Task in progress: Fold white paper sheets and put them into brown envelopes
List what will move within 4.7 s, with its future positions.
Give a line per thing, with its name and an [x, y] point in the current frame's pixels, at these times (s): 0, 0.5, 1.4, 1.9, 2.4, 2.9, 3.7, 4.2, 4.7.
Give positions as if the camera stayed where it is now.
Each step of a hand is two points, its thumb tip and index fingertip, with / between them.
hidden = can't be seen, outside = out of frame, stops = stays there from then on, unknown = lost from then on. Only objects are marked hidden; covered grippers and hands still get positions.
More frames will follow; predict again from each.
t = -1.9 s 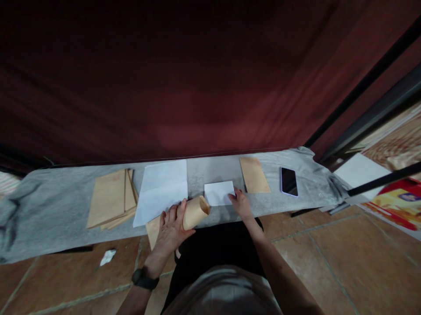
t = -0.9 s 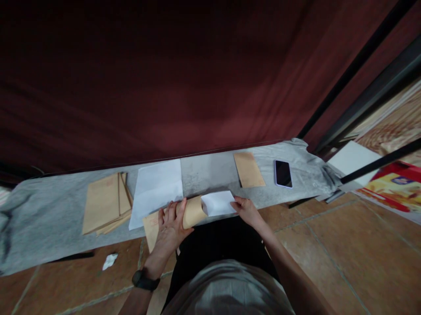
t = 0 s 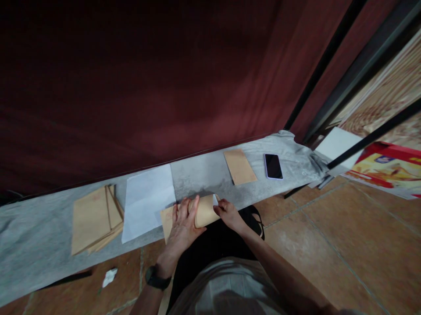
brown envelope: [189, 217] [192, 215] [203, 185] [203, 184] [199, 183] stops
left hand: [201, 225]/[197, 198] [201, 223]/[201, 197] [217, 205]/[212, 203] [206, 204]/[198, 196] [200, 204]/[191, 197] [210, 185]/[209, 176] [211, 204]/[213, 192] [201, 213]/[206, 208] [200, 212]/[204, 208]
right hand: [214, 208]/[213, 213] [220, 207]/[220, 196] [217, 196]/[217, 194] [216, 195]/[217, 197] [218, 202]/[211, 196] [217, 203]/[212, 197] [218, 203]/[212, 197] stops

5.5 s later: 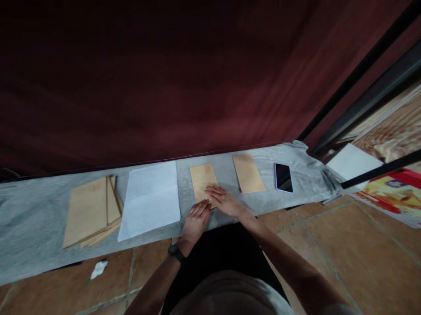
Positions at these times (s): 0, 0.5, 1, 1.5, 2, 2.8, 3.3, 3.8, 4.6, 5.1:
left hand: [208, 213]/[213, 206] [208, 213]/[213, 205] [209, 213]/[213, 206] [209, 211]/[212, 205] [210, 211]/[211, 209] [205, 207]/[207, 206] [211, 221]/[215, 208] [220, 226]/[216, 208] [215, 227]/[214, 208] [210, 229]/[202, 209]
right hand: [211, 199]/[205, 194] [207, 179]/[203, 171] [216, 203]/[210, 197] [220, 204]/[216, 203] [220, 206]/[216, 205] [215, 219]/[209, 209] [215, 221]/[210, 209] [222, 216]/[218, 204] [220, 218]/[216, 206] [219, 218]/[216, 205]

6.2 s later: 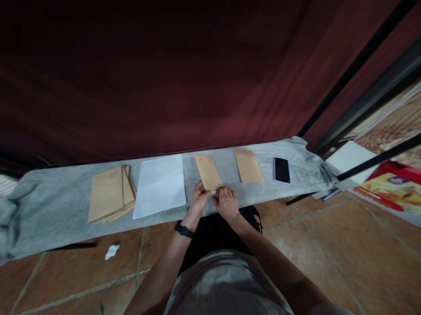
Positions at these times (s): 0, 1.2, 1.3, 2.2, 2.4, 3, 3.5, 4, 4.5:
brown envelope: [209, 172] [214, 177] [214, 176] [214, 175] [214, 176] [215, 177] [213, 175] [235, 162] [249, 165]
left hand: [211, 191]/[207, 184] [210, 191]/[210, 183] [217, 187]/[217, 179] [223, 183]/[226, 174] [224, 191]/[228, 182] [224, 211]/[226, 197] [219, 207]/[220, 194] [209, 209]/[209, 196] [197, 218]/[202, 207]
right hand: [217, 197]/[219, 191] [222, 203]/[220, 192] [222, 203]/[220, 192] [226, 200]/[222, 193] [226, 200]/[223, 193] [229, 195]/[228, 187] [226, 190]/[228, 191] [242, 180]/[245, 184] [255, 178]/[258, 181]

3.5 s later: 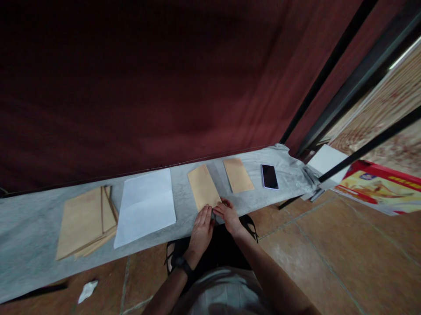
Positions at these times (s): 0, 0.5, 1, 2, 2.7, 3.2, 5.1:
brown envelope: [204, 188] [225, 173] [238, 175] stops
white paper sheet: [147, 206] [147, 206] [147, 206] [147, 206] [147, 206] [147, 206] [207, 199]
left hand: [211, 222]/[212, 208] [201, 226]/[201, 211] [189, 237]/[193, 224] [190, 238]/[194, 227] [190, 238]/[193, 227] [191, 237]/[195, 226] [195, 231]/[204, 217]
right hand: [217, 203]/[219, 203] [233, 190]/[236, 194] [245, 187]/[249, 190] [246, 188]/[248, 190] [255, 188]/[256, 186] [253, 189]/[253, 186] [226, 202]/[223, 195]

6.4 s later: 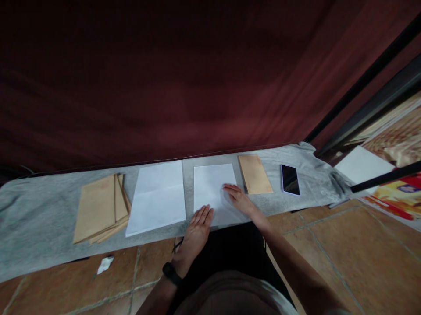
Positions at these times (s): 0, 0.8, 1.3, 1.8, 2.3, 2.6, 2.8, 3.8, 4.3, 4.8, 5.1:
white paper sheet: [217, 193] [220, 207] [217, 198] [216, 192] stops
left hand: [204, 226]/[213, 211] [190, 232]/[203, 225] [199, 212]/[199, 213] [198, 195]/[197, 202] [198, 188]/[195, 192] [198, 186]/[196, 187] [199, 185]/[196, 188] [220, 192]/[215, 180] [211, 194]/[204, 183] stops
right hand: [231, 195]/[222, 190] [244, 220]/[236, 217] [241, 205]/[239, 206] [237, 194]/[238, 196] [235, 185]/[237, 185] [233, 186]/[234, 176] [226, 187]/[227, 177] [222, 193]/[222, 181] [218, 188]/[220, 178] [216, 188]/[219, 178] [221, 188]/[225, 177]

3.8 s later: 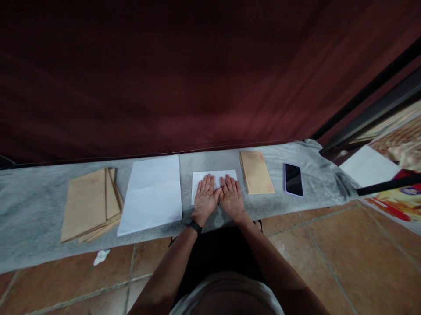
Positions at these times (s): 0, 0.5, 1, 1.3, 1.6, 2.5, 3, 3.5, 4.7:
left hand: [218, 190]/[214, 178] [209, 193]/[202, 181] [210, 193]/[203, 181] [211, 193]/[203, 180] [216, 191]/[212, 178] [208, 197]/[204, 184] [208, 201]/[208, 188] [206, 202]/[199, 189] [204, 212]/[198, 198]
right hand: [221, 191]/[221, 178] [216, 187]/[219, 176] [215, 186]/[218, 175] [220, 187]/[225, 175] [221, 187]/[225, 175] [220, 186]/[225, 175] [211, 202]/[213, 189] [229, 208]/[235, 193] [230, 209]/[236, 195]

